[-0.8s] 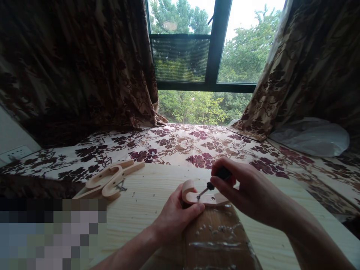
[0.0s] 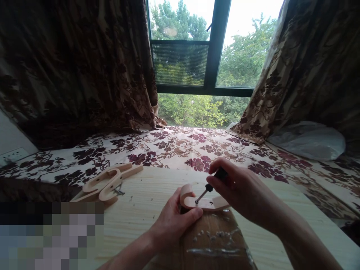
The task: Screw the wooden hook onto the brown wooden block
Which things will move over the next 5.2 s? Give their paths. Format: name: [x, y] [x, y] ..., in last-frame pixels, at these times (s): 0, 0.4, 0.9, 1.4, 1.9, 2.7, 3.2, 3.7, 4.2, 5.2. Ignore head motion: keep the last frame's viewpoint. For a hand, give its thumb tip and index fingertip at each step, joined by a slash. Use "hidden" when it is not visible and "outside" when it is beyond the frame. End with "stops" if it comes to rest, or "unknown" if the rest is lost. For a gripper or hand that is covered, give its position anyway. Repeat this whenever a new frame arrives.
brown wooden block: [215, 242] [213, 237] [214, 238] [214, 238] [214, 238] [215, 240] [212, 235] [213, 234] [214, 238] [215, 239]
right hand: [210, 179]/[212, 180] [210, 189]/[211, 188] [208, 188]/[208, 190] [208, 180]/[212, 184] [207, 180]/[213, 185] [212, 185]/[214, 188] [207, 183]/[210, 190] [208, 177]/[213, 183] [211, 177]/[215, 180] [211, 180]/[211, 180]

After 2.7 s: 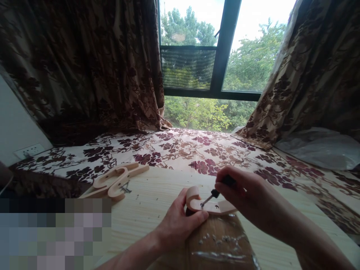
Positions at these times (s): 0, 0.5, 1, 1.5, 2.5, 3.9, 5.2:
right hand: [219, 187]/[220, 190] [214, 185]/[217, 192] [214, 179]/[220, 186] [218, 179]/[222, 183] [218, 182]/[217, 182] [215, 179]/[221, 183] [217, 182]/[220, 186]

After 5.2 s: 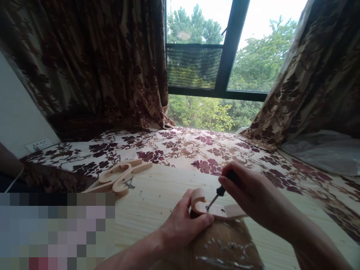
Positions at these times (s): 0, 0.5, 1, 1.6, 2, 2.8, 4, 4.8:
light wooden hook: [217, 210] [217, 210] [217, 211] [219, 209] [218, 211] [217, 211] [222, 217] [221, 216]
brown wooden block: [225, 246] [226, 247] [225, 247] [213, 251] [211, 256] [206, 260] [228, 248] [230, 246]
black-handled screwdriver: [223, 188] [223, 188] [239, 208] [217, 217] [213, 217] [210, 215] [244, 199] [237, 192]
left hand: [210, 218]/[206, 203] [210, 217]/[206, 203] [211, 219]/[206, 203] [205, 217]/[204, 207] [207, 218]/[205, 207] [210, 217]/[204, 208] [206, 226]/[207, 213] [211, 223]/[207, 213]
right hand: [222, 180]/[225, 185] [220, 179]/[225, 184] [237, 212]/[228, 212] [238, 253]/[210, 216] [227, 254]/[207, 215] [221, 253]/[205, 213] [241, 198]/[243, 197] [235, 185]/[242, 187]

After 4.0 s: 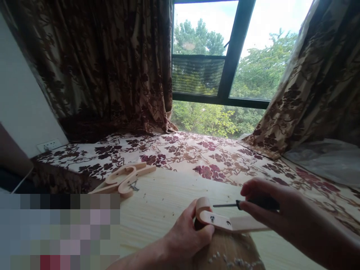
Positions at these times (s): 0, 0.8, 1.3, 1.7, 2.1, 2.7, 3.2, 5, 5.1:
brown wooden block: [228, 254] [230, 251] [228, 251] [228, 246] [227, 244] [227, 244] [226, 242] hidden hidden
black-handled screwdriver: [243, 204] [237, 197] [229, 202] [228, 201] [225, 204] [222, 203] [221, 198] [219, 205] [219, 203]
right hand: [241, 203]/[242, 202] [234, 190]/[241, 193] [225, 193]/[233, 198] [223, 196]/[224, 196] [220, 198]/[221, 203] [220, 196]/[217, 195] [218, 186]/[216, 188] [213, 196]/[220, 202] [213, 193]/[220, 201]

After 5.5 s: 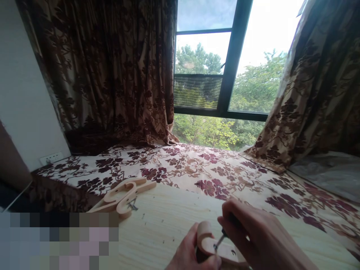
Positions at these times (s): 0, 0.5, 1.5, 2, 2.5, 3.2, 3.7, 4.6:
brown wooden block: [229, 267] hidden hidden [230, 268] hidden hidden [230, 267] outside
black-handled screwdriver: [227, 230] [227, 234] [228, 232] [228, 228] [230, 224] [228, 228] [229, 230] [230, 223]
right hand: [221, 219]/[232, 232] [223, 227]/[232, 235] [227, 226]/[233, 235] [224, 219]/[233, 229] [224, 224]/[232, 231] [225, 218]/[227, 216] [228, 220]/[233, 224] [227, 209]/[232, 217]

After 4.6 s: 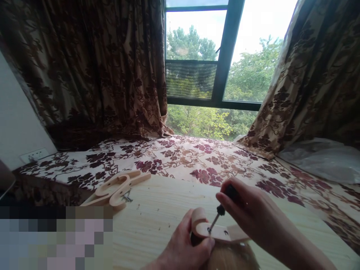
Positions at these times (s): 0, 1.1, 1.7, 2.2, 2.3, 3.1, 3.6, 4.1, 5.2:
brown wooden block: [229, 258] [229, 251] [229, 252] [228, 250] [228, 251] [229, 254] [229, 253] [229, 261] [229, 252]
right hand: [219, 195]/[225, 202] [222, 207]/[227, 213] [223, 203]/[228, 211] [223, 204]/[228, 213] [222, 205]/[227, 213] [222, 201]/[228, 209] [220, 202]/[223, 208] [224, 208]/[226, 211] [220, 206]/[225, 213]

